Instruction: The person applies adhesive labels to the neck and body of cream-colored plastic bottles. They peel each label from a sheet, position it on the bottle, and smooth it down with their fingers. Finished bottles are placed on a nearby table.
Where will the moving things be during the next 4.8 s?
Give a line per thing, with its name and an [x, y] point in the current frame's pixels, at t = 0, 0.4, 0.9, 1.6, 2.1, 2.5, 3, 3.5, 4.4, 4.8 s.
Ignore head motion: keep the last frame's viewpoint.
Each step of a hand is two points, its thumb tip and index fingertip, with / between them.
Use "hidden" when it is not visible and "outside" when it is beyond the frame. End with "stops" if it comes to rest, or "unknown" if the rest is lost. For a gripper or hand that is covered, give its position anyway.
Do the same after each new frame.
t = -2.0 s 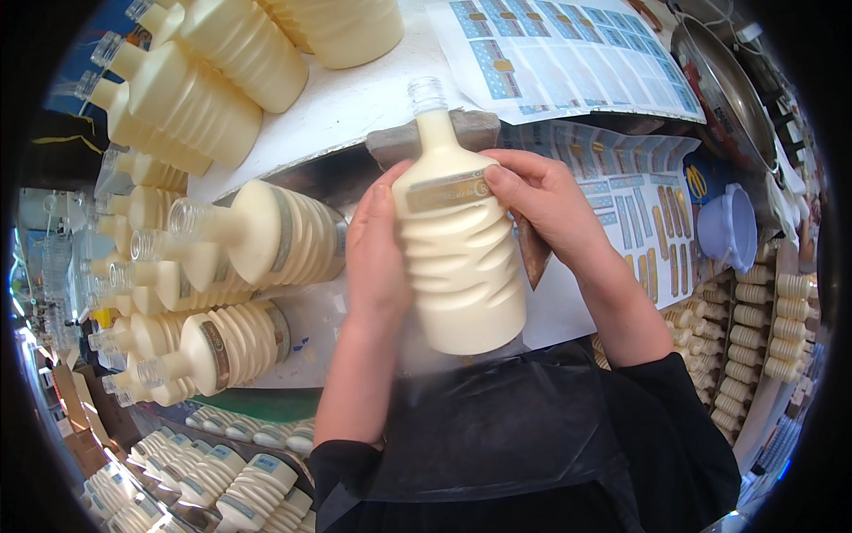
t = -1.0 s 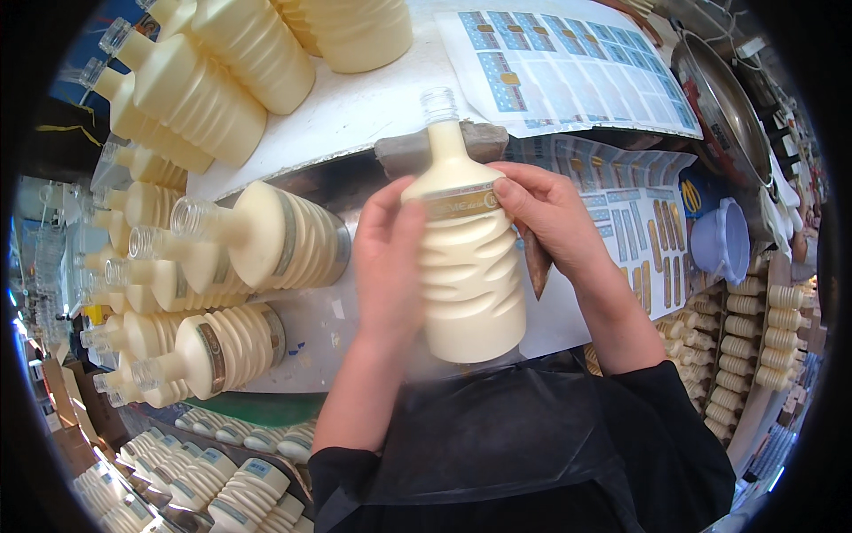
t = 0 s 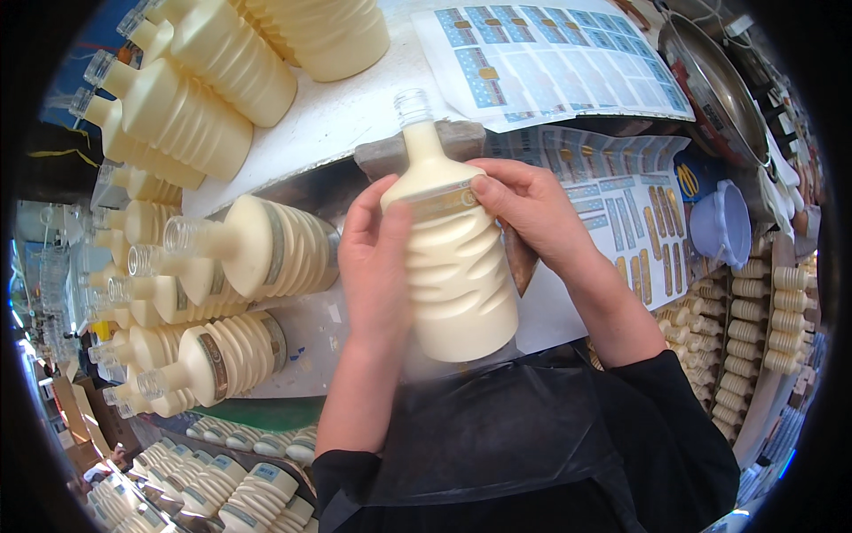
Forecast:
cream ribbed bottle: [450, 253] [449, 256] [448, 254] [453, 259] [460, 252] [457, 255] [453, 255] [450, 252] [446, 252] [481, 218]
brown scraper card: [520, 261] [449, 176] [512, 166] [432, 208] [472, 149] [466, 146] [439, 143] [493, 137] [474, 142] [480, 138]
left hand: [389, 200]/[394, 178] [386, 183]/[403, 175] [385, 192]/[395, 177] [375, 197]/[404, 176] [362, 197]/[401, 177] [342, 204]/[403, 179] [359, 200]/[407, 179] [388, 205]/[388, 183] [465, 271]/[374, 205] [479, 262]/[412, 209]
right hand: [476, 176]/[457, 171] [465, 185]/[461, 138] [505, 181]/[511, 142] [461, 257]/[437, 237] [470, 156]/[471, 123] [473, 143]/[467, 104] [445, 150]/[444, 106] [500, 138]/[502, 102] [484, 138]/[482, 107] [368, 168]/[365, 148]

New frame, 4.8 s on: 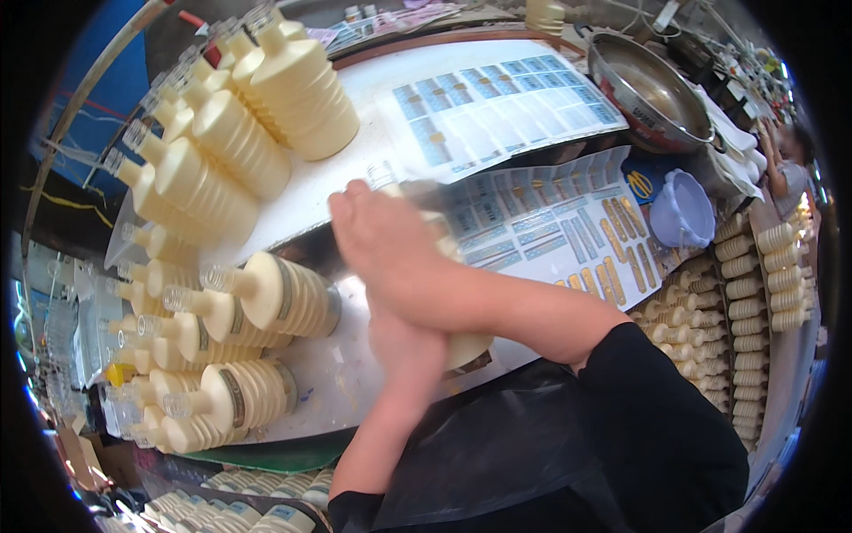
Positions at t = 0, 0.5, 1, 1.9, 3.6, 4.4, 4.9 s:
cream ribbed bottle: [446, 253] [427, 281] stops
brown scraper card: [436, 190] [442, 186] [456, 179] hidden [521, 362] stops
wide blue label with gold emblem: [431, 140] [431, 140] [431, 140] [448, 140] [453, 339] stops
left hand: [448, 288]/[391, 254] [454, 297]/[366, 246] [432, 312]/[368, 265] [442, 310]/[374, 269] [426, 330]/[387, 298] [421, 333]/[388, 297] [411, 335]/[382, 300]
right hand: [353, 224]/[349, 209] [452, 192]/[451, 164] [466, 175]/[459, 148] [468, 183]/[460, 165] [470, 322]/[465, 287] [463, 325]/[462, 291] [476, 314]/[459, 289]

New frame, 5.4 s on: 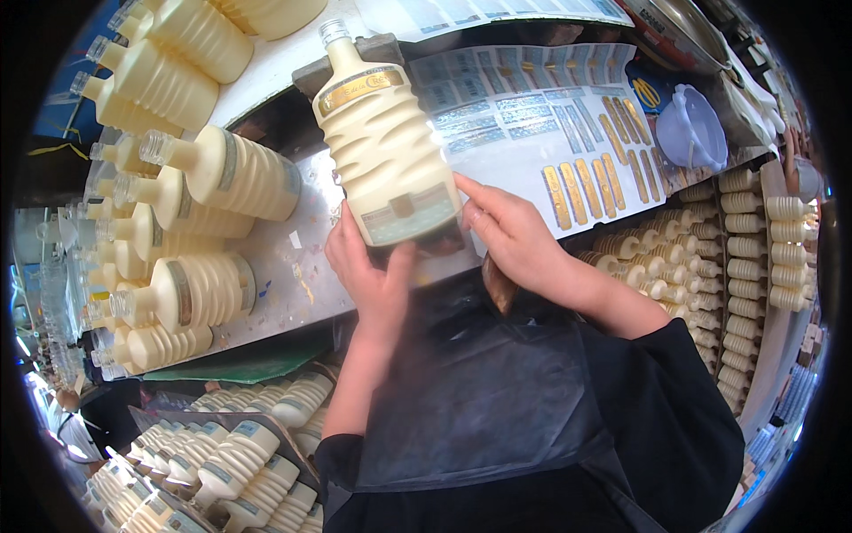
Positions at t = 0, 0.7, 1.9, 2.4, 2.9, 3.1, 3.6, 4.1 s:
brown scraper card: [498, 284] [506, 279] [419, 209] [397, 253] [463, 218] [473, 213] [479, 186] [422, 236]
wide blue label with gold emblem: [407, 216] [414, 211] [386, 219] [407, 209] [409, 216] [410, 217] [410, 212] [442, 190]
left hand: [414, 240]/[345, 203] [412, 243]/[351, 202] [378, 217]/[339, 192] [359, 222]/[339, 191] [370, 207]/[334, 181] [355, 209]/[338, 179] [408, 239]/[345, 191] [430, 212]/[368, 182]
right hand: [473, 214]/[451, 175] [471, 211]/[458, 168] [436, 203]/[421, 172] [420, 255]/[406, 228] [467, 202]/[474, 180] [476, 196]/[483, 180] [483, 181]/[481, 163] [459, 259]/[444, 243]

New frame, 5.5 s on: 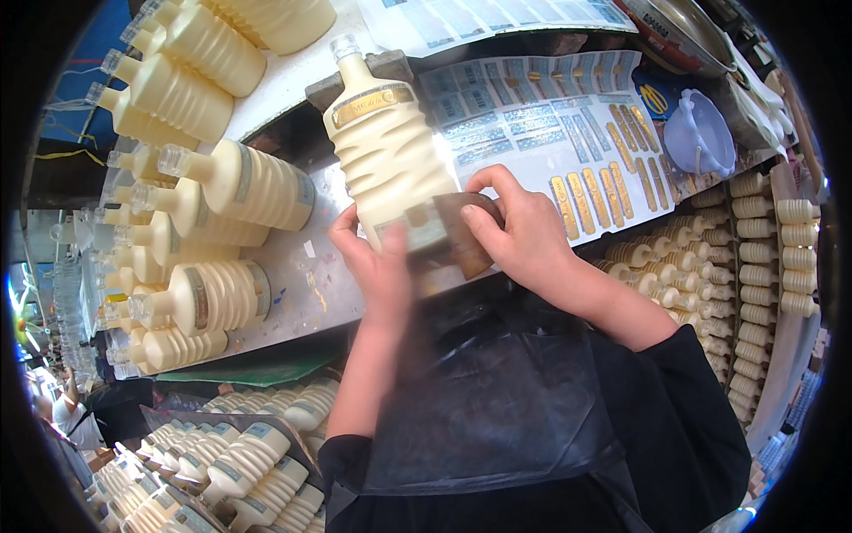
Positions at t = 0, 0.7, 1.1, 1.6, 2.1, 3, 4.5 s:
brown scraper card: [465, 231] [469, 225] [458, 226] [437, 235] [475, 220] [507, 231] hidden
wide blue label with gold emblem: [421, 227] [415, 226] [415, 226] [400, 234] [418, 226] hidden hidden
left hand: [394, 222]/[356, 204] [370, 217]/[350, 201] [387, 212]/[355, 198] [359, 216]/[359, 202] [423, 236]/[372, 195] [402, 233]/[375, 196] [407, 234]/[375, 193]
right hand: [471, 210]/[478, 190] [473, 202]/[479, 187] [466, 214]/[465, 190] [440, 224]/[438, 200] [483, 199]/[483, 185] [490, 187]/[482, 167] [549, 274]/[534, 233]

